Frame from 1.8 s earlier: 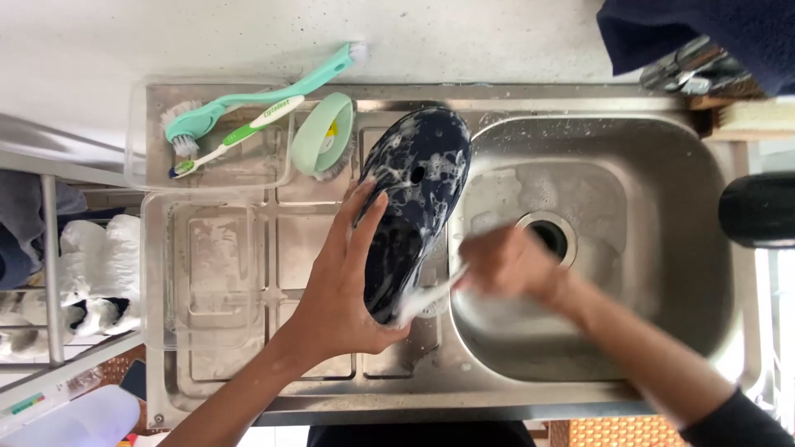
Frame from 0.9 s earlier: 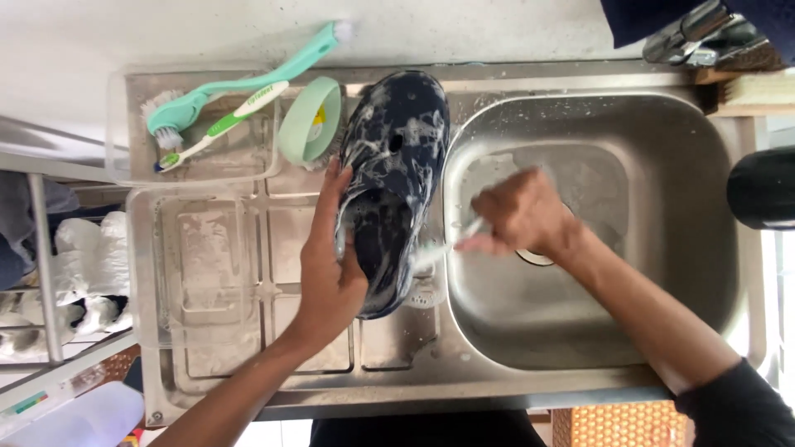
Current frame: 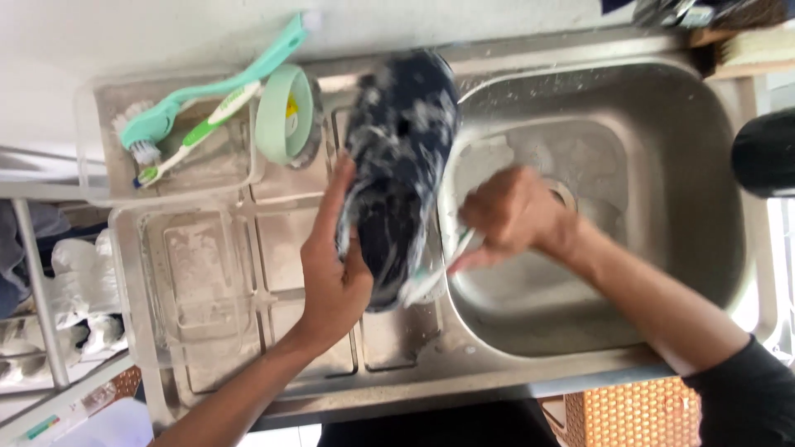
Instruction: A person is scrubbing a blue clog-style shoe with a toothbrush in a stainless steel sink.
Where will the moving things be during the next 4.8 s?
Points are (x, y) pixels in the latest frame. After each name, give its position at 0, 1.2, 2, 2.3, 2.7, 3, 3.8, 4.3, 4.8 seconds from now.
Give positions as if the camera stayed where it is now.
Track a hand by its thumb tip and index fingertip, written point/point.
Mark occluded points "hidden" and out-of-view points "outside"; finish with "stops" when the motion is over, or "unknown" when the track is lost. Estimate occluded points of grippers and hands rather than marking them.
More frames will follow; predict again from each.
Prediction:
navy blue clog shoe: (396, 178) (410, 187) (410, 194) (410, 196) (408, 197) (415, 201) (393, 251) (390, 258) (394, 261)
white toothbrush with teal handle tip: (460, 248) (509, 178) (531, 147) (532, 138) (477, 197) (474, 188) (510, 186) (515, 158) (497, 183)
left hand: (347, 223)/(350, 163) (349, 220)/(373, 165) (342, 239)/(371, 168) (337, 240)/(373, 168) (345, 239)/(371, 164) (367, 235)/(374, 167) (339, 258)/(360, 241) (338, 259)/(394, 196) (348, 264)/(388, 191)
right hand: (451, 276)/(482, 230) (490, 198)/(522, 170) (526, 164)/(569, 147) (523, 144)/(541, 148) (495, 196)/(498, 217) (482, 193)/(528, 215) (514, 164)/(552, 190) (546, 127)/(577, 175) (501, 192)/(493, 182)

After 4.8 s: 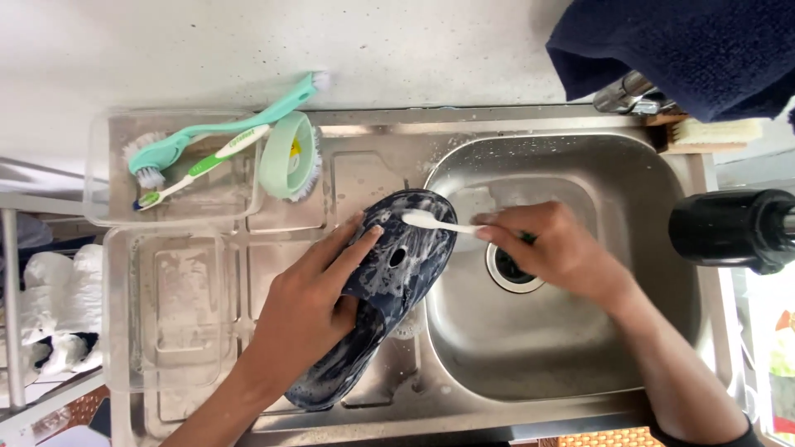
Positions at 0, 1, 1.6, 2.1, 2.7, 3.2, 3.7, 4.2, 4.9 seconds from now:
navy blue clog shoe: (375, 296) (374, 289) (372, 286) (374, 288) (369, 276) (370, 269) (365, 276) (375, 280) (374, 278)
white toothbrush with teal handle tip: (475, 230) (478, 232) (468, 237) (507, 177) (464, 233) (448, 239) (449, 229) (470, 206) (477, 204)
left hand: (331, 296)/(375, 230) (322, 297)/(376, 223) (318, 294)/(374, 226) (319, 300)/(381, 233) (320, 283)/(371, 235) (342, 274)/(354, 216) (331, 277)/(352, 214) (334, 279)/(356, 214) (348, 275)/(371, 223)
right hand: (477, 238)/(471, 229) (497, 211)/(514, 236) (479, 225)/(486, 230) (519, 158)/(506, 198) (464, 247)/(483, 239) (449, 252)/(458, 250) (446, 249)/(467, 244) (477, 217)/(479, 231) (488, 201)/(503, 211)

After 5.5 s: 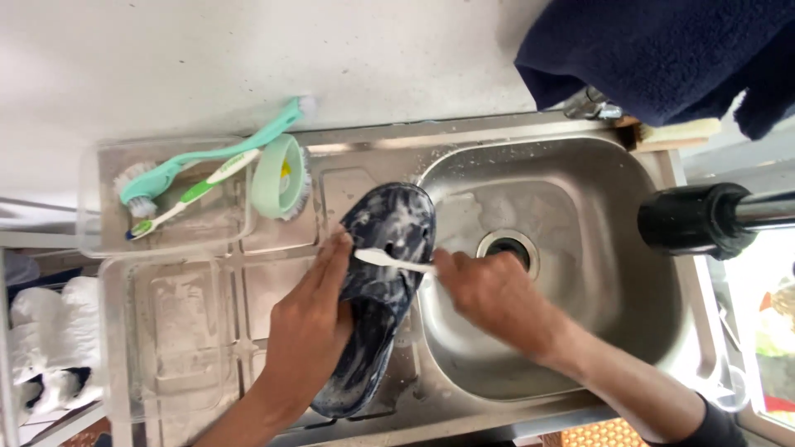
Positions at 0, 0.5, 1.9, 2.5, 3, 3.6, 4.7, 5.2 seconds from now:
navy blue clog shoe: (375, 296) (387, 302) (413, 305) (411, 299) (399, 290) (383, 276) (378, 252) (381, 259)
white toothbrush with teal handle tip: (427, 269) (473, 256) (500, 242) (496, 230) (526, 200) (465, 221) (433, 268) (439, 237)
left hand: (338, 296)/(345, 237) (344, 301)/(365, 250) (375, 324)/(359, 236) (375, 320)/(350, 232) (352, 320)/(381, 241) (348, 303)/(374, 230) (374, 272)/(382, 242) (335, 296)/(377, 233)
right hand: (484, 243)/(467, 230) (476, 241)/(489, 236) (502, 224)/(510, 269) (478, 233)/(506, 278) (515, 210)/(537, 223) (478, 245)/(475, 242) (446, 238)/(443, 245) (452, 234)/(439, 245)

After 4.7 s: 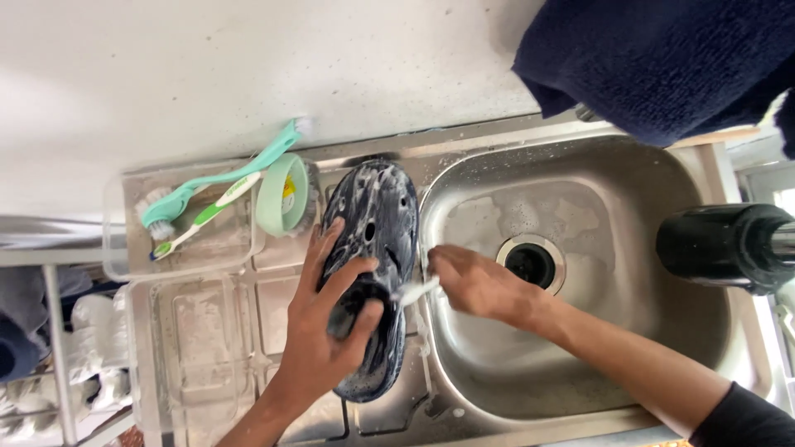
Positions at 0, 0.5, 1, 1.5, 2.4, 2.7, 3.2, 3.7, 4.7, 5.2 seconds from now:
navy blue clog shoe: (370, 276) (377, 279) (377, 283) (380, 290) (387, 302) (385, 301) (388, 306) (385, 298) stops
white toothbrush with teal handle tip: (437, 282) (443, 250) (453, 229) (460, 226) (478, 216) (491, 247) (470, 288) (499, 233) (477, 220) (457, 257)
left hand: (366, 296)/(374, 264) (333, 317)/(370, 255) (339, 319)/(376, 259) (336, 317)/(378, 263) (334, 313)/(386, 279) (337, 312)/(383, 276) (338, 309)/(385, 279) (336, 306)/(382, 273) (331, 305)/(380, 270) (328, 298)/(374, 266)
right hand: (451, 251)/(447, 258) (457, 246)/(444, 258) (456, 250)/(456, 249) (478, 239)/(462, 237) (485, 221)/(471, 219) (485, 261)/(490, 243) (457, 304)/(479, 274) (474, 261)/(505, 240) (473, 244)/(473, 242) (460, 261)/(458, 258)

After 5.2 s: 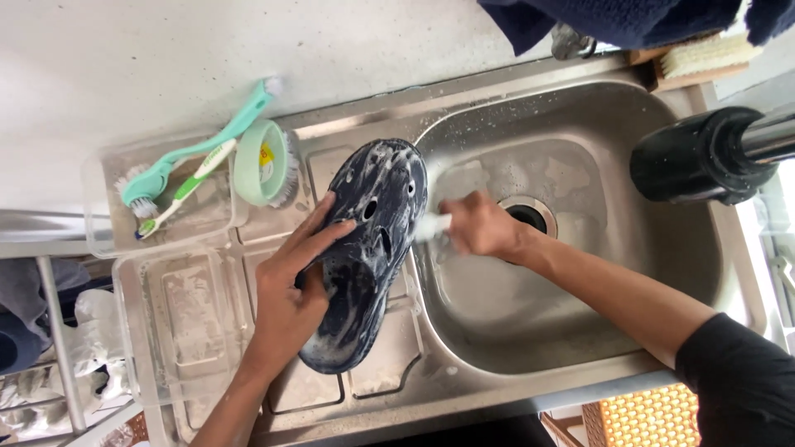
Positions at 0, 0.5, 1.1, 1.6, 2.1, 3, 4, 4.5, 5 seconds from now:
navy blue clog shoe: (364, 253) (367, 253) (367, 252) (357, 256) (357, 242) (354, 227) (364, 236) stops
white toothbrush with teal handle tip: (448, 221) (437, 225) (462, 193) (418, 294) (430, 244) (436, 226) (447, 208) (434, 226) (448, 168)
left hand: (314, 260)/(355, 222) (309, 259)/(356, 223) (326, 256)/(345, 207) (387, 271)/(351, 198) (366, 246)/(355, 206) (364, 234)/(349, 195) (368, 246)/(362, 202) (370, 252)/(363, 204) (367, 255)/(361, 201)
right hand: (451, 224)/(449, 222) (434, 230)/(435, 235) (456, 222)/(464, 231) (415, 292)/(440, 278) (431, 252)/(445, 254) (434, 241)/(448, 241) (446, 202)/(440, 192) (432, 220)/(440, 220) (449, 197)/(450, 205)

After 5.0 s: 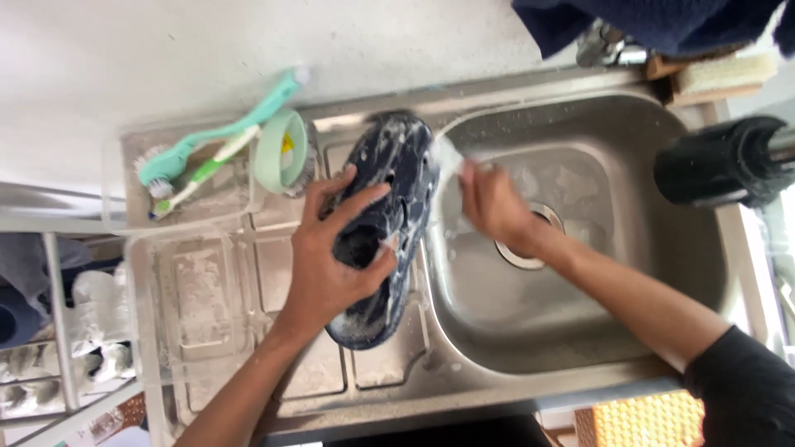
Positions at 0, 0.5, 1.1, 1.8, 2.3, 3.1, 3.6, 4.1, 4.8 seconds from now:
navy blue clog shoe: (381, 230) (383, 236) (394, 245) (403, 247) (406, 251) (415, 256) (411, 253) (387, 254) (398, 268)
white toothbrush with teal handle tip: (463, 169) (470, 163) (473, 209) (477, 208) (492, 190) (487, 202) (547, 147) (488, 132) (503, 270)
left hand: (385, 246)/(385, 191) (388, 247)/(382, 186) (405, 265)/(381, 179) (423, 288)/(369, 178) (432, 300)/(367, 184) (434, 310)/(381, 183) (428, 300)/(404, 187) (375, 242)/(379, 208) (390, 279)/(422, 229)
right hand: (462, 197)/(462, 206) (464, 180)/(479, 174) (453, 207)/(480, 217) (437, 214)/(488, 229) (455, 193)/(506, 219) (449, 191)/(504, 217) (492, 149)/(546, 185) (499, 142)/(483, 128) (510, 261)/(517, 246)

